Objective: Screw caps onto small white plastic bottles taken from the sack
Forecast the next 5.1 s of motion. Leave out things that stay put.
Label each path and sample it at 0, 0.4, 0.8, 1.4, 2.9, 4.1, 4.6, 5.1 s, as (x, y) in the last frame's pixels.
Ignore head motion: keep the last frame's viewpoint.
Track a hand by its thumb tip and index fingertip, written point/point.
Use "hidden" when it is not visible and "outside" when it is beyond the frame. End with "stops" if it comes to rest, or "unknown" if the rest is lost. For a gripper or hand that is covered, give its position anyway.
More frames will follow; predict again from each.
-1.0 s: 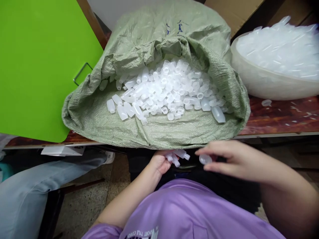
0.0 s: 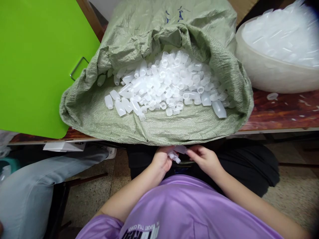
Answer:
left hand: (175, 146)/(174, 143) (175, 146)/(172, 141) (174, 147)/(172, 143) (173, 143)/(170, 143) (179, 152)/(180, 152) (180, 147)/(175, 146) (172, 143)/(175, 151) (177, 151)/(180, 154)
right hand: (189, 152)/(187, 155) (189, 152)/(188, 153) (183, 156)/(185, 161) (187, 133)/(184, 131) (192, 161)/(186, 158) (183, 148)/(180, 153) (190, 114)/(187, 109) (192, 125)/(189, 115)

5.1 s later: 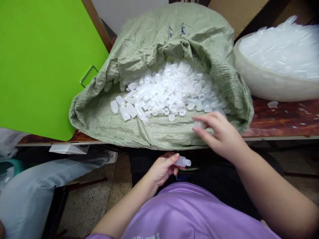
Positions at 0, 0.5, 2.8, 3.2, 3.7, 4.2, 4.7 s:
small white plastic cap: (199, 125) (189, 165) hidden hidden hidden hidden hidden
small white plastic cap: hidden hidden hidden hidden (182, 114) (192, 124) (191, 125)
right hand: (195, 130)/(192, 120) (199, 171)/(187, 166) unknown

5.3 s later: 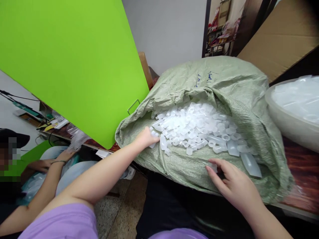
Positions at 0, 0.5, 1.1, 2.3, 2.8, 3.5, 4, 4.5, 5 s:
bunch of small white plastic bottles: (154, 133) (151, 139) (152, 148) (194, 220) (198, 220) (199, 218) (199, 211) (199, 217) (201, 199)
small white plastic cap: (213, 167) (213, 167) (213, 163) (217, 226) (216, 230) (218, 229) (214, 218) (212, 223) hidden
left hand: (160, 139)/(150, 132) (154, 147)/(150, 135) (152, 154)/(151, 145) (193, 231)/(200, 214) (193, 234)/(204, 221) (194, 229)/(204, 216) (195, 220)/(202, 209) (196, 225)/(202, 213) (196, 206)/(200, 196)
right hand: (208, 170)/(208, 163) (209, 169)/(209, 162) (208, 168)/(208, 159) (223, 235)/(209, 227) outside/(212, 235) (217, 223)/(217, 235) (213, 219)/(212, 218) (209, 219)/(214, 225) (213, 201)/(208, 201)

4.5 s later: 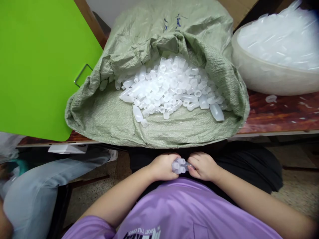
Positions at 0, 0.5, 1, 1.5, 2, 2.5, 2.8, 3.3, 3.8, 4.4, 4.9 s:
bunch of small white plastic bottles: (179, 166) (179, 154) (178, 159) (172, 165) (171, 161) (174, 158) (174, 157) (172, 156) (173, 154) (174, 152) (177, 162)
small white plastic cap: hidden hidden hidden hidden hidden hidden hidden hidden hidden (169, 114) (190, 163)
left hand: (178, 173)/(181, 162) (176, 160)/(179, 152) (177, 167)/(181, 154) (177, 179)/(182, 164) (177, 169)/(179, 163) (179, 165)/(181, 159) (178, 162)/(181, 157) (177, 159)/(177, 156) unknown
right hand: (187, 164)/(190, 167) (188, 151)/(185, 152) (195, 110)/(190, 108) (191, 164)/(184, 158) (192, 176)/(184, 172) (188, 165)/(184, 163) (187, 160)/(185, 163) (180, 163)/(183, 165) (186, 165)/(187, 166) (166, 120)/(166, 114) (191, 166)/(187, 160)

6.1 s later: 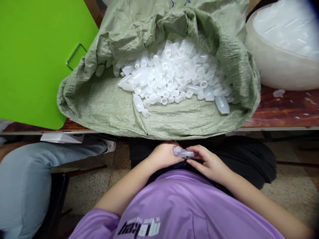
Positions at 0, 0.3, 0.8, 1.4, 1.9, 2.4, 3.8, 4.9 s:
bunch of small white plastic bottles: (179, 152) (179, 153) (180, 155) (179, 161) (175, 143) (171, 152) (178, 160) (181, 157)
small white plastic cap: hidden hidden hidden hidden hidden (187, 95) hidden (189, 157)
left hand: (185, 162)/(184, 155) (184, 162)/(183, 155) (185, 165)/(183, 157) (180, 170)/(181, 165) (178, 146)/(177, 141) (180, 157)/(171, 156) (181, 165)/(178, 162) (187, 165)/(184, 160)
right hand: (189, 158)/(186, 153) (189, 158)/(187, 154) (189, 156)/(187, 159) (183, 160)/(193, 167) (194, 144)/(192, 146) (182, 103)/(186, 94) (187, 164)/(177, 164) (189, 158)/(187, 157)

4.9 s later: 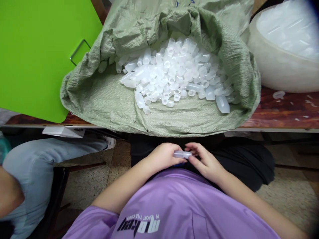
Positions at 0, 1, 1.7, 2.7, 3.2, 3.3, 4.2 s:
bunch of small white plastic bottles: (180, 155) (180, 157) (181, 164) hidden hidden hidden hidden
small white plastic cap: (188, 155) (187, 157) (190, 166) hidden hidden hidden hidden
left hand: (186, 163)/(183, 158) (187, 166)/(182, 163) (186, 177)/(182, 172) (186, 162)/(190, 145) (118, 71)/(118, 69) (122, 69)/(118, 63) (136, 71)/(128, 72)
right hand: (188, 156)/(186, 155) (186, 159)/(185, 160) (184, 163)/(191, 169) (194, 113)/(193, 113) (189, 103)/(188, 99) (191, 104)/(188, 98) (192, 104)/(193, 101)

